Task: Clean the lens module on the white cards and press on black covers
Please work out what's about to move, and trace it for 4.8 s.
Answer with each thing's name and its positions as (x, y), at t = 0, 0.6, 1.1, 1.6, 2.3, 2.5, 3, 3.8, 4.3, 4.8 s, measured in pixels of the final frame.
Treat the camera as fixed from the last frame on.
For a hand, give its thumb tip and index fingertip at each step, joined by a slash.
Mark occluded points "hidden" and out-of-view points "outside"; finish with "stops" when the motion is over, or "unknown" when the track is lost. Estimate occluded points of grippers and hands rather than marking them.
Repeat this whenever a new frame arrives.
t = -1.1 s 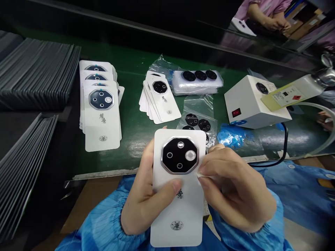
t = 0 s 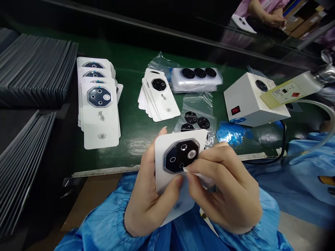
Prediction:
white card with lens module: (178, 178) (180, 166) (180, 186) (181, 188) (179, 186) (179, 186) (180, 177) (179, 170) (182, 194) (182, 196)
left hand: (179, 169)/(164, 130) (180, 168)/(165, 133) (181, 176)/(161, 129) (183, 178)/(161, 128) (178, 180)/(160, 133) (177, 181)/(162, 134) (179, 181)/(168, 137) (179, 177)/(172, 136) (181, 189)/(167, 136) (181, 191)/(166, 137)
right hand: (193, 167)/(189, 172) (191, 163)/(186, 169) (204, 175)/(207, 181) (203, 175)/(202, 180) (202, 172)/(201, 176) (204, 172)/(202, 177) (188, 170)/(185, 178) (190, 162)/(185, 173) (203, 182)/(213, 188) (199, 182)/(206, 185)

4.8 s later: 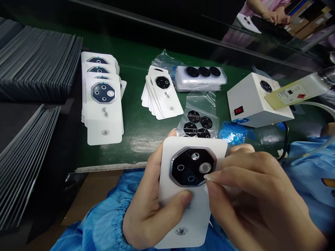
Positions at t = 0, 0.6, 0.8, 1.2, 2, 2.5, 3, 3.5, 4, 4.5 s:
white card with lens module: (189, 193) (185, 177) (184, 177) (182, 171) (184, 192) (183, 190) (179, 174) (177, 167) (176, 162) (178, 162)
left hand: (186, 189)/(174, 134) (184, 178)/(176, 133) (183, 178)/(175, 133) (179, 176)/(176, 130) (184, 187)/(164, 134) (181, 185)/(166, 135) (179, 173)/(167, 128) (178, 170)/(166, 127) (178, 170)/(168, 127) (180, 171)/(170, 127)
right hand: (205, 180)/(214, 183) (195, 163)/(192, 173) (192, 162)/(187, 170) (192, 157)/(186, 165) unknown

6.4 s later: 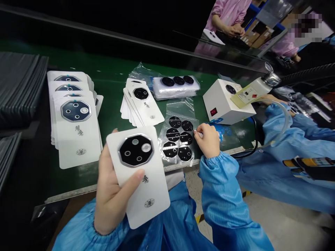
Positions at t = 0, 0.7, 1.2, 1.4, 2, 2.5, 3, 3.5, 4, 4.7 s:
white card with lens module: (140, 177) (164, 191) (161, 194) (159, 195) (159, 198) (158, 199) stops
small white cleaning wipe: (199, 134) (193, 138) stops
left hand: (143, 163)/(115, 133) (165, 182)/(140, 141) (163, 184)/(140, 143) (164, 184)/(138, 141) (160, 187)/(127, 138) (163, 188)/(124, 141) (161, 194)/(119, 146) (163, 191)/(124, 146) (163, 197)/(120, 149) (161, 195)/(122, 148)
right hand: (197, 130)/(199, 132) (186, 158)/(188, 146) stops

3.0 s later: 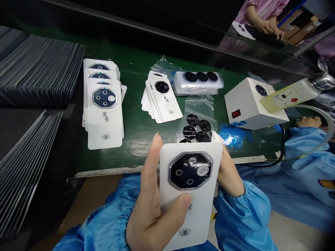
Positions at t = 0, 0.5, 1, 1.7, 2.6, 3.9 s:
left hand: (186, 190)/(156, 136) (188, 188)/(158, 137) (186, 194)/(157, 139) (185, 191)/(157, 138) (185, 183)/(164, 136) (187, 189)/(171, 141)

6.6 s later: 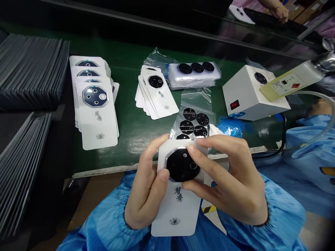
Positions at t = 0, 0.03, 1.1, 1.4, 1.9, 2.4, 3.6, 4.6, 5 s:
black octagonal lens cover: (183, 165) (183, 165) (181, 161) (181, 161) (181, 163) (181, 164) (186, 168) (177, 153) (175, 153)
left hand: (167, 165)/(168, 136) (167, 165)/(168, 136) (172, 169)/(163, 133) (176, 174)/(164, 133) unknown
right hand: (183, 178)/(188, 153) (183, 178)/(188, 152) (185, 175)/(189, 147) (185, 178)/(189, 148) (185, 178)/(189, 149) (198, 168)/(200, 141) (198, 154)/(204, 165) (184, 167)/(184, 168) (179, 169)/(181, 173)

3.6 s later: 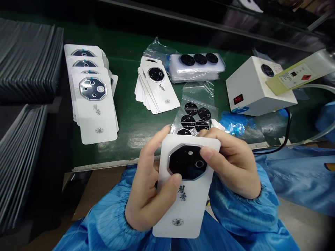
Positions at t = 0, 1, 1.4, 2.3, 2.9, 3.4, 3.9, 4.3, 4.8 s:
white card with lens module: (184, 186) (178, 177) (178, 178) (160, 172) (162, 91) stops
white card with lens module: (96, 108) (96, 108) (96, 108) (96, 108) (85, 103) (128, 119) (207, 185) (208, 180) (205, 177)
small white cleaning wipe: (217, 125) (217, 125) (217, 125) (217, 125) (217, 125) (217, 125) (217, 125) (243, 142) (225, 144)
black octagonal lens cover: (187, 162) (178, 148) (176, 148) (155, 142) (157, 73) stops
left hand: (181, 174)/(170, 127) (175, 156)/(155, 116) (173, 155)/(152, 115) (148, 146)/(132, 113) (113, 118)/(93, 99) (144, 136)/(124, 105) (189, 153)/(179, 133) (193, 153)/(187, 135) (192, 154)/(192, 136)
right hand: (201, 148)/(206, 160) (185, 162)/(185, 163) (180, 164)/(182, 168) (166, 144)/(165, 160) (160, 73)/(164, 74) (154, 92)/(157, 77) (203, 138)/(195, 129) (210, 139)/(205, 133) (215, 132)/(214, 137)

